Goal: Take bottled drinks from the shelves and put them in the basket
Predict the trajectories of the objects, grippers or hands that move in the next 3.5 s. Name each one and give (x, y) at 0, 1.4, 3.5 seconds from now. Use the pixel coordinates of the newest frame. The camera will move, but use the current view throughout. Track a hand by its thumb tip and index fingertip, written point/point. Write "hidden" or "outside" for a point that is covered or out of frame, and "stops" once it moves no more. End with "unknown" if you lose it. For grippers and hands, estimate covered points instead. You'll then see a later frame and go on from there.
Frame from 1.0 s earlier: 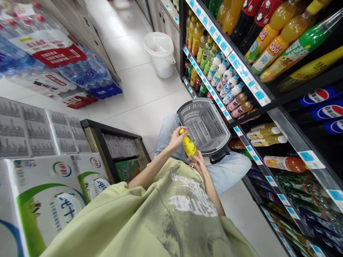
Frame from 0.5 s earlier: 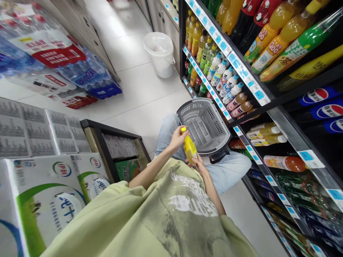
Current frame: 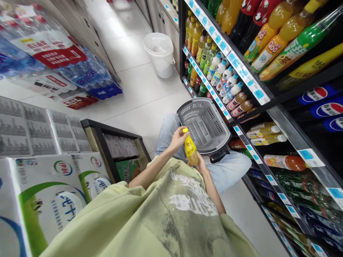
right hand: (195, 152)/(190, 155) (199, 152)/(192, 154) (238, 161)/(237, 160)

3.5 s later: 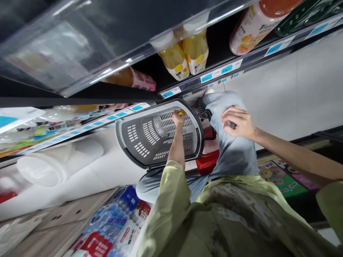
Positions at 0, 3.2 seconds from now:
right hand: (225, 123)/(224, 126) (209, 118)/(209, 121)

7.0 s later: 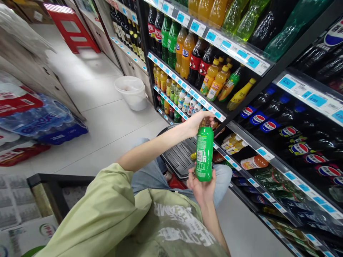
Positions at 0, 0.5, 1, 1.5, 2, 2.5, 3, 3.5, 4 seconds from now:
green and orange tea bottle: (204, 150) (208, 152) (208, 150) (210, 154) (207, 152) (208, 154) (202, 159) (199, 154) hidden
left hand: (216, 117)/(212, 116) (221, 118)/(215, 117) (222, 120)/(217, 118) (222, 118)/(217, 119) (223, 119)/(216, 119) (223, 126)/(221, 125) (204, 142)/(202, 141) (200, 156)/(200, 155) (188, 163)/(190, 163)
right hand: (212, 168)/(195, 166) (213, 168)/(196, 169) (203, 171)/(204, 164) (220, 172)/(199, 173) (202, 171)/(200, 166) (215, 166)/(199, 172) (211, 168)/(197, 174) (221, 175)/(220, 175) (222, 173)/(219, 174)

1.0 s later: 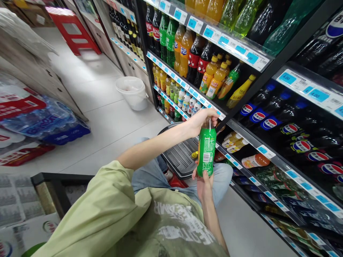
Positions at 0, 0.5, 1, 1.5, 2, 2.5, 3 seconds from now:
green and orange tea bottle: (206, 148) (209, 152) (205, 150) (207, 153) (201, 158) (199, 153) hidden
left hand: (220, 117)/(215, 115) (220, 115)/(215, 116) (221, 117)/(213, 116) (221, 124)/(219, 123) (202, 140)/(201, 140) (199, 154)/(200, 153) (188, 162)/(191, 162)
right hand: (202, 169)/(203, 162) (219, 170)/(198, 172) (201, 169)/(199, 165) (214, 164)/(198, 170) (210, 166)/(197, 173) (221, 173)/(220, 174) (222, 171)/(220, 173)

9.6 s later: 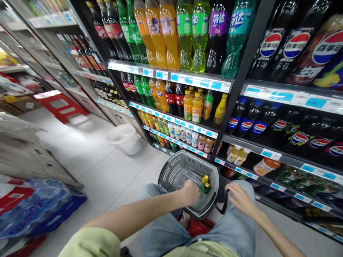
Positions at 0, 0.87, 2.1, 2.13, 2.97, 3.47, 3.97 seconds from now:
orange Qoo juice bottle: (197, 109) (199, 102) (180, 218) (183, 221) (186, 225) (200, 227) (213, 234)
right hand: (229, 195)/(225, 193) (247, 196)/(239, 199) unknown

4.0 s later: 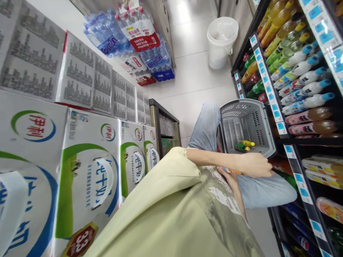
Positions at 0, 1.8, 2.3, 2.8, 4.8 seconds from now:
orange Qoo juice bottle: (234, 171) (230, 145) (233, 146) (230, 143) (230, 143)
left hand: (263, 169)/(263, 172) (233, 148)/(232, 146) (236, 152)/(236, 148) (224, 126)/(226, 126) unknown
right hand: (218, 169)/(220, 163) (274, 189)/(274, 180) (275, 189)/(274, 180) (269, 187)/(267, 178) unknown

